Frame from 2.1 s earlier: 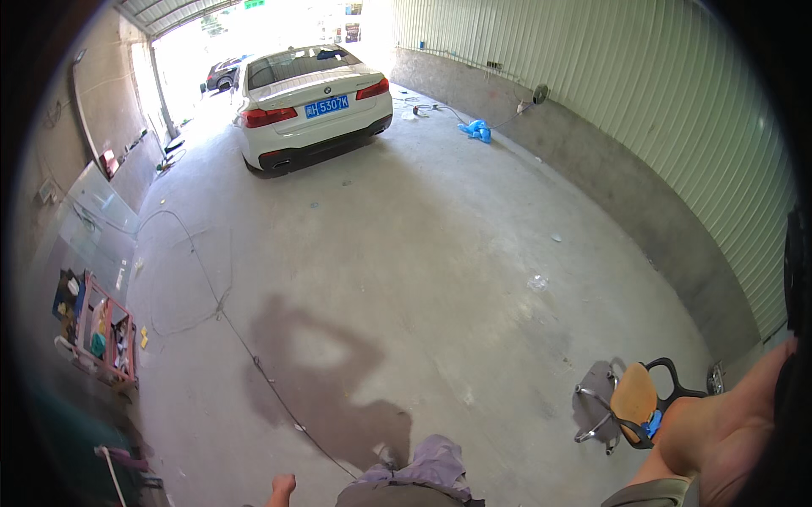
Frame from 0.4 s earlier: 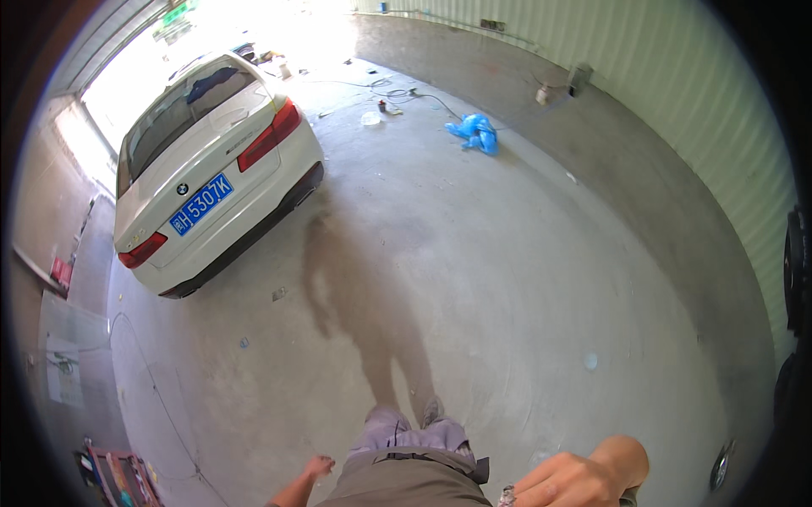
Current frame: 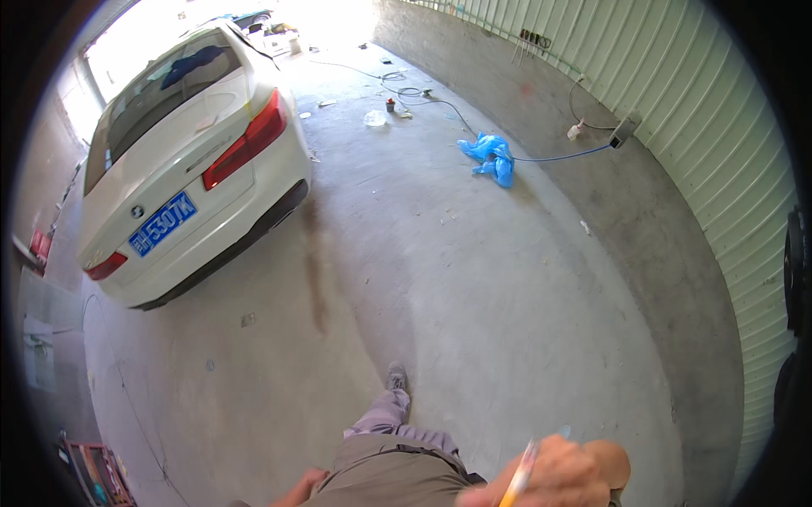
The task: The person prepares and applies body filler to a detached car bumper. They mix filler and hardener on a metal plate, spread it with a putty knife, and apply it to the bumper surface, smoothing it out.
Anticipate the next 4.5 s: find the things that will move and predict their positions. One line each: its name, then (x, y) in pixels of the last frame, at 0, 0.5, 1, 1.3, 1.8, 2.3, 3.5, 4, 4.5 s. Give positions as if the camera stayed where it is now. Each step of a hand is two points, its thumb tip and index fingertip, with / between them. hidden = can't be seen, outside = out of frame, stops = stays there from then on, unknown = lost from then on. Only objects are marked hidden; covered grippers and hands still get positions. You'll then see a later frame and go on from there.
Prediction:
cigarette: (519, 477) (439, 212) (416, 204) (416, 204) hidden hidden hidden hidden hidden
left hand: (328, 469)/(326, 471) (313, 268)/(311, 270) (359, 293)/(355, 301) (329, 172)/(327, 177) (351, 201)/(348, 209) (310, 120)/(307, 126) (302, 101)/(301, 105) (315, 95)/(315, 98) (316, 113)/(315, 115)
right hand: outside/(476, 495) (444, 167)/(443, 153) (442, 181)/(439, 184) (468, 173)/(470, 179) (451, 132)/(452, 137) (409, 142)/(411, 146) (369, 81)/(370, 85) (346, 81)/(354, 85) (344, 78)/(351, 80)

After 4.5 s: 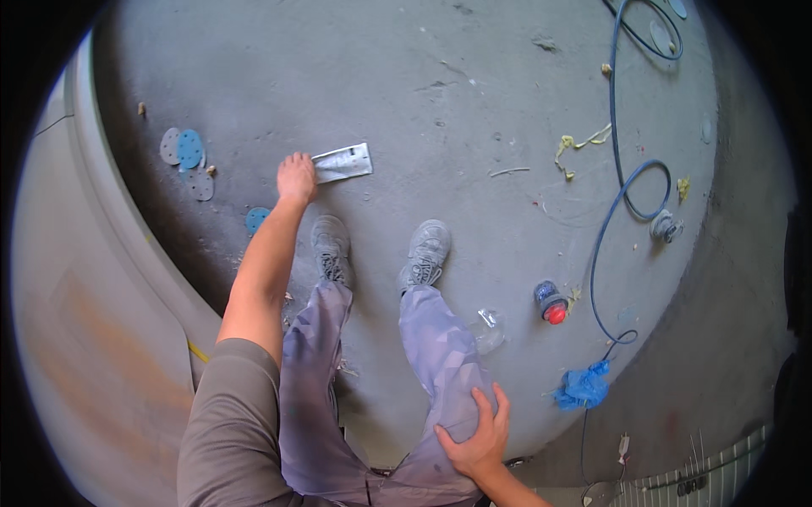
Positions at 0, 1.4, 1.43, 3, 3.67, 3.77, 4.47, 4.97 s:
left hand: (308, 170)/(306, 164) (669, 34)/(637, 11) (663, 26)/(630, 6) (322, 253)/(311, 174) (260, 243)/(264, 229) (211, 183)/(222, 181) unknown

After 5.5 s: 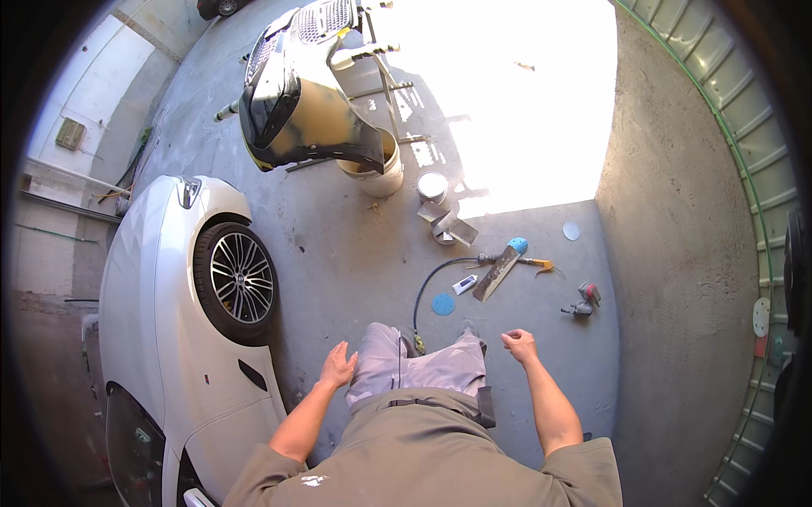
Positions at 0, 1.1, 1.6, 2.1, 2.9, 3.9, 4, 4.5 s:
light grey flat filler spreader: (462, 232) (462, 232) (462, 232) (462, 232) (462, 232) (454, 228) (455, 227) (434, 177)
dark rectangular metal scraper: (447, 223) (447, 223) (447, 223) (447, 223) (447, 223) (440, 228) (441, 227) (411, 185)
left hand: (354, 351)/(342, 340) (335, 113)/(326, 91) (321, 86)/(309, 74) (312, 157)/(318, 132) (363, 165)/(365, 142) (414, 209)/(420, 201) (420, 210)/(426, 202) (407, 183)/(411, 183)
right hand: (501, 339)/(506, 340) (426, 239)/(431, 243) (375, 274)/(380, 281) (388, 257)/(392, 263) (447, 239)/(457, 228) (455, 229)/(460, 221) (455, 227)/(461, 221) (443, 172)/(443, 168)

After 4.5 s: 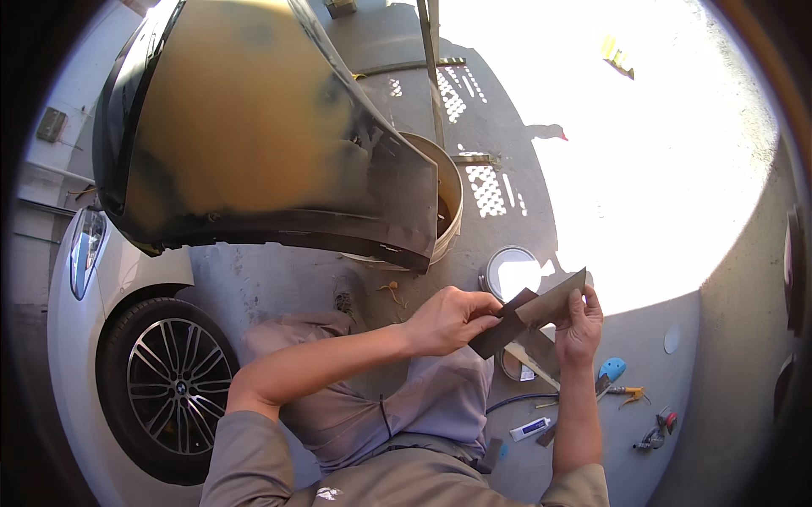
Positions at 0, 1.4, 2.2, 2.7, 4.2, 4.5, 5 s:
light grey flat filler spreader: (553, 299) (363, 126) (420, 148) (351, 64) (258, 179) (261, 133) (214, 179)
dark rectangular metal scraper: (501, 326) (368, 299) (371, 299) (376, 299) (401, 292) (410, 296) (415, 291)
left hand: (496, 324)/(501, 316) (379, 245)/(377, 241) (382, 252)/(377, 247) (385, 249)/(377, 243) (410, 245)/(407, 235) (419, 251)/(413, 248) (422, 251)/(416, 241)
right hand: (577, 293)/(576, 278) (356, 122)/(380, 92) (414, 129)/(437, 114) (336, 38)/(361, 29) (253, 161)/(219, 136) (270, 138)/(242, 109) (216, 162)/(190, 144)

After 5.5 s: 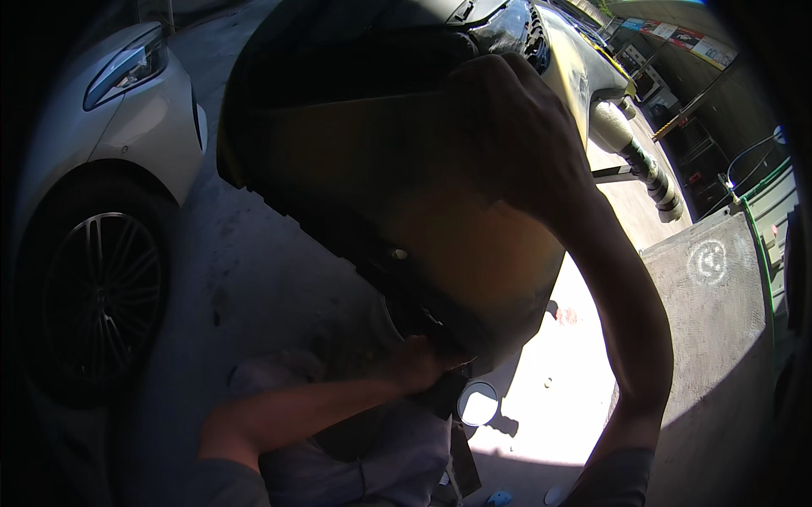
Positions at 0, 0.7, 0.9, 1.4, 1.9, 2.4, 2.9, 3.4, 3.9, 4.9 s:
light grey flat filler spreader: hidden hidden hidden hidden hidden hidden (480, 351) (492, 438) (454, 447) (471, 445)
dark rectangular metal scraper: (443, 393) (450, 393) (451, 393) (456, 393) (460, 394) (460, 393) (431, 426) (402, 450) (413, 426) (429, 454)
left hand: (471, 365)/(462, 350) (476, 357)/(468, 353) (480, 356)/(469, 352) (485, 357)/(467, 358) (485, 357)/(468, 356) (485, 357)/(470, 355) (458, 402)/(427, 419) (421, 426)/(424, 427) (422, 405)/(429, 398) (433, 437)/(437, 428)
right hand: (463, 109)/(470, 79) (351, 102)/(360, 74) (315, 98)/(331, 70) (281, 114)/(292, 85) (280, 139)/(292, 121) (285, 149)/(295, 130) (494, 330)/(489, 296) (492, 458)/(498, 442) (448, 471)/(449, 455) (457, 447)/(473, 453)

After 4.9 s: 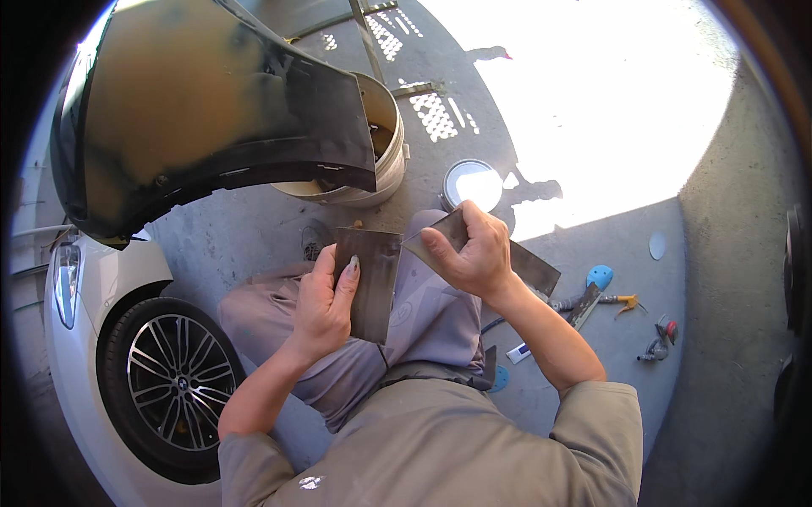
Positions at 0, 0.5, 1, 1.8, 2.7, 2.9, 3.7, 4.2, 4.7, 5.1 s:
light grey flat filler spreader: (439, 241) (422, 260) (446, 278) (455, 285) (432, 282) (427, 285) (433, 297) (406, 243) (328, 142) (338, 144)
dark rectangular metal scraper: (368, 284) (397, 266) (418, 283) (430, 284) (407, 284) (401, 286) (408, 297) (376, 245) (360, 276) (351, 270)
left hand: (350, 264)/(359, 251) (275, 246)/(258, 206) (334, 148)/(327, 78) unknown
right hand: (416, 254)/(458, 248) (422, 247)/(425, 229) (440, 274)/(450, 256) (453, 280)/(467, 267) (429, 276)/(445, 259) (422, 277)/(438, 260) (431, 292)/(442, 279) (409, 234)/(403, 217) (339, 127)/(330, 119) (352, 142)/(347, 131)

